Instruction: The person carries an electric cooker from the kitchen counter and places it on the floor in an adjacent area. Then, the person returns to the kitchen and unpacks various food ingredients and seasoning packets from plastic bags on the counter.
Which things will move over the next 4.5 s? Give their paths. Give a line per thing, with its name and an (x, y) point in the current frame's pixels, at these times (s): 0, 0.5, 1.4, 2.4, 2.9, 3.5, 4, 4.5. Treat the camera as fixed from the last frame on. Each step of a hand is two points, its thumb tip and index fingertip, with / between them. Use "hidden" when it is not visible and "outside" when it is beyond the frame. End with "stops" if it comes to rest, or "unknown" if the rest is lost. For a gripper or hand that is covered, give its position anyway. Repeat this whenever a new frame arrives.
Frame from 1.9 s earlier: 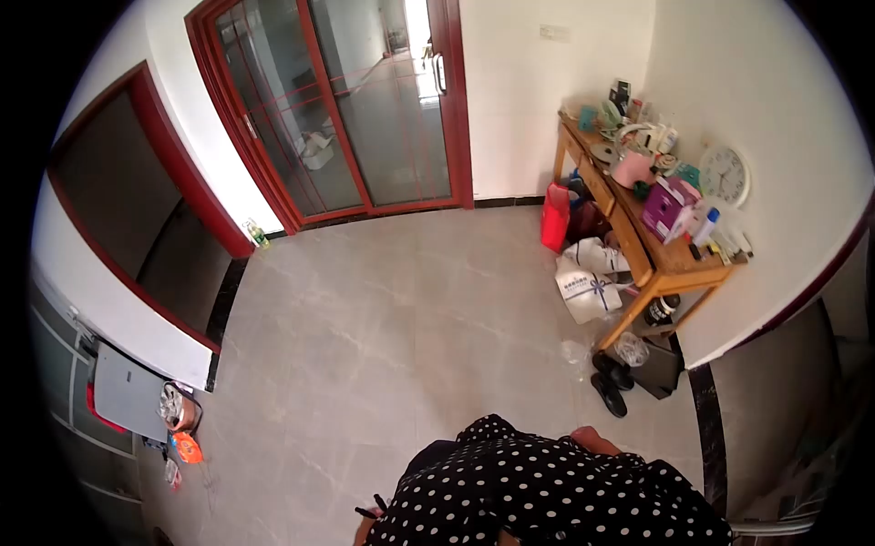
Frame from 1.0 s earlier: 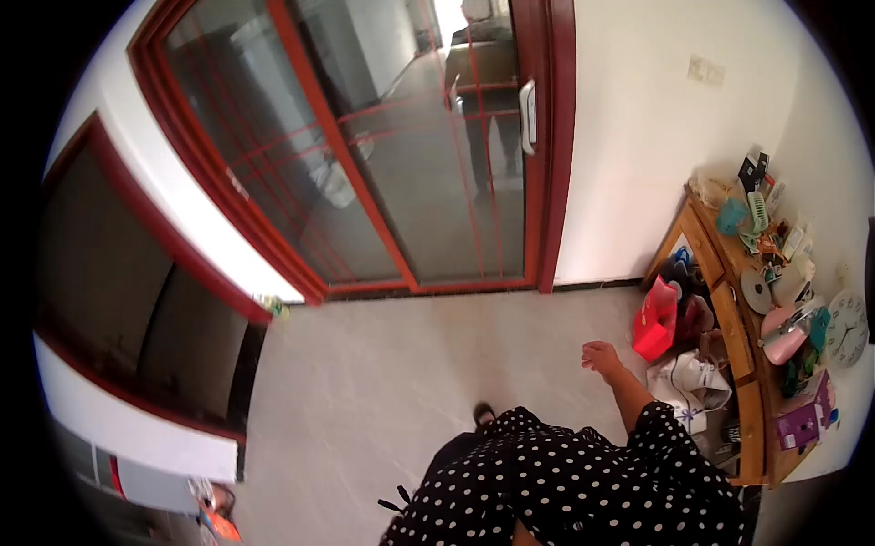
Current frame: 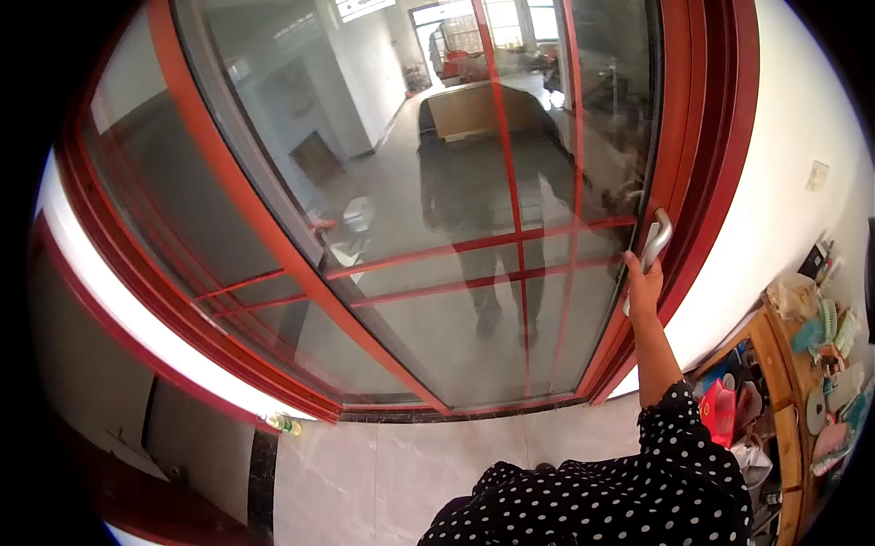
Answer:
red-framed sliding glass door: (444, 218) (415, 212) (255, 221) hidden hidden hidden hidden hidden
left hand: (424, 514)/(421, 508) (405, 498)/(403, 492) (442, 498)/(437, 490) (501, 281)/(498, 281) (487, 217)/(486, 220) (489, 186)/(487, 190) (463, 157)/(461, 159) (469, 135)/(468, 137)
right hand: (627, 255)/(633, 261) (588, 271)/(596, 263) (436, 315)/(434, 305) (570, 236)/(568, 237) (622, 274)/(624, 278) (565, 163)/(564, 165) (548, 159)/(550, 161) (537, 140)/(538, 142)

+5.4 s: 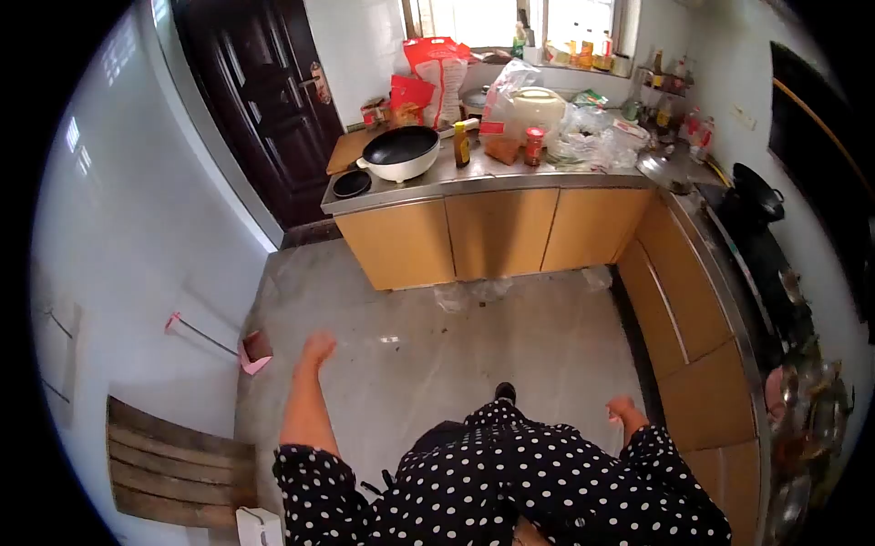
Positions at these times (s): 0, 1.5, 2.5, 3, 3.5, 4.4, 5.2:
tall clear plastic bag of orange-brown seasoning: (505, 116) (505, 116) (505, 116) (501, 105) (491, 104) (486, 107) (482, 101)
left hand: (334, 342)/(332, 344) (359, 171)/(353, 177) (494, 111)/(486, 103) (498, 105)/(487, 99) (480, 106)/(472, 105) (473, 111)/(466, 110) (469, 112)/(467, 112)
right hand: (601, 409)/(601, 406) (449, 140)/(460, 117) (536, 91)/(535, 88) (534, 92)/(537, 88) (532, 92)/(535, 88) (554, 55)/(551, 63) (515, 88)/(525, 92)

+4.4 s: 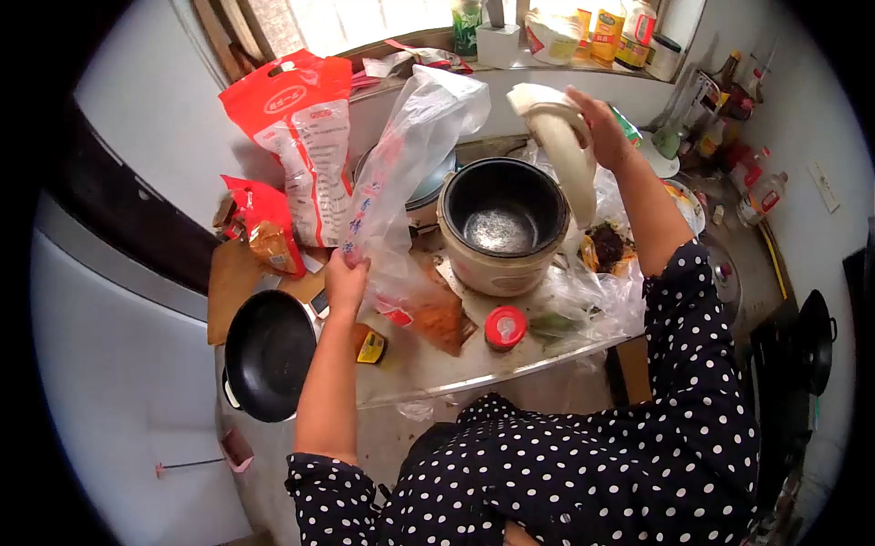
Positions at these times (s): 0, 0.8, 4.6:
cream electric rice cooker: (506, 225) (506, 224) (727, 132)
tall clear plastic bag of orange-brown seasoning: (401, 218) (392, 206) (459, 170)
left hand: (366, 260)/(353, 252) (359, 263)/(357, 259) (545, 138)/(539, 137)
right hand: (569, 93)/(556, 114) (454, 199)/(484, 189) (772, 63)/(769, 64)

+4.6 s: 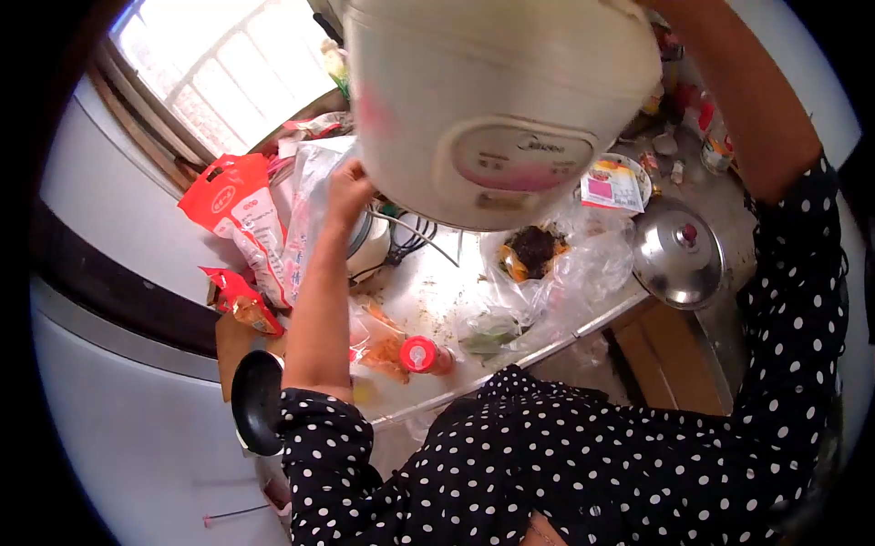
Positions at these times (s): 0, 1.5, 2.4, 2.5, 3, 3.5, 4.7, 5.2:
cream electric rice cooker: (499, 102) (529, 122) (508, 51) (514, 44) (366, 152) (239, 535) outside outside
left hand: (389, 182)/(386, 183) (414, 31)/(417, 27) (433, 150)/(436, 129) (427, 140)/(432, 136) (147, 294)/(147, 270) outside outside outside
right hand: outside (509, 59)/(506, 7) outside outside unknown

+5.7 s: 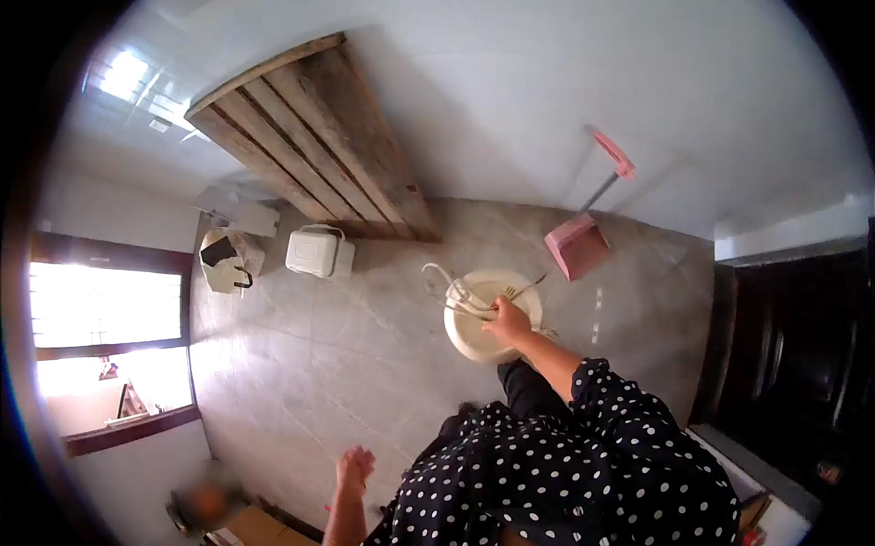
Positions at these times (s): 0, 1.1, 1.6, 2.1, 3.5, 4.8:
cream electric rice cooker: (492, 315) (504, 232) stops
left hand: (361, 450)/(365, 453) (393, 230)/(397, 235) (406, 209)/(412, 216) outside/(423, 538) unknown
right hand: (483, 329)/(494, 310) (496, 225)/(508, 224) (526, 268)/(535, 264) (588, 391)/(589, 393) outside outside

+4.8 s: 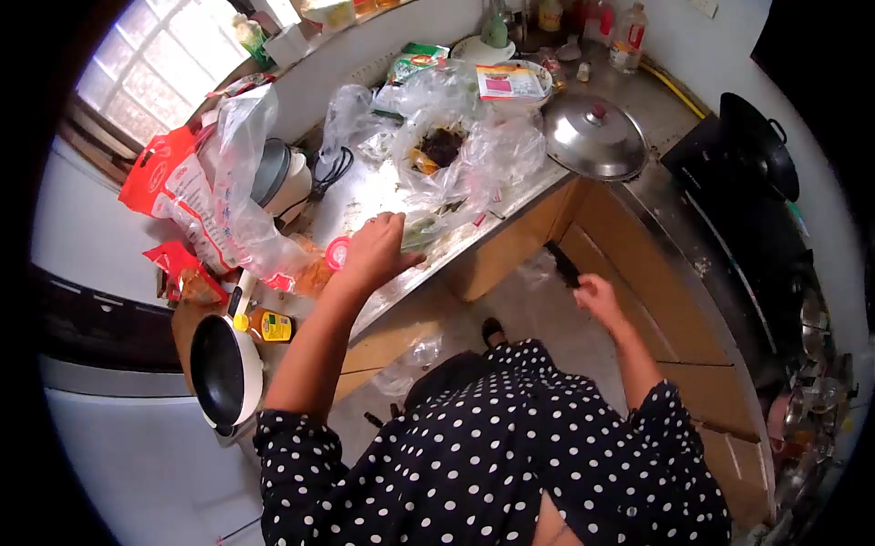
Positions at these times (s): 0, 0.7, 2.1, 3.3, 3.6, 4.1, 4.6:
clear plastic bag of food scraps: (440, 150) (440, 150) (440, 150) (438, 152) (425, 167) (403, 145) (391, 146)
small clear bag of green peppers: (424, 232) (418, 229) (440, 225) hidden hidden hidden hidden
left hand: (415, 259)/(402, 219) (425, 245)/(427, 237) (440, 225)/(417, 196) (422, 171)/(395, 193) (388, 166)/(389, 167) (342, 124)/(346, 124) (320, 92)/(316, 92)
right hand: (576, 294)/(578, 282) (482, 193)/(481, 172) (499, 187)/(489, 172) (459, 88)/(449, 83) (437, 130)/(432, 127) (442, 133)/(431, 121) (478, 147)/(473, 143)

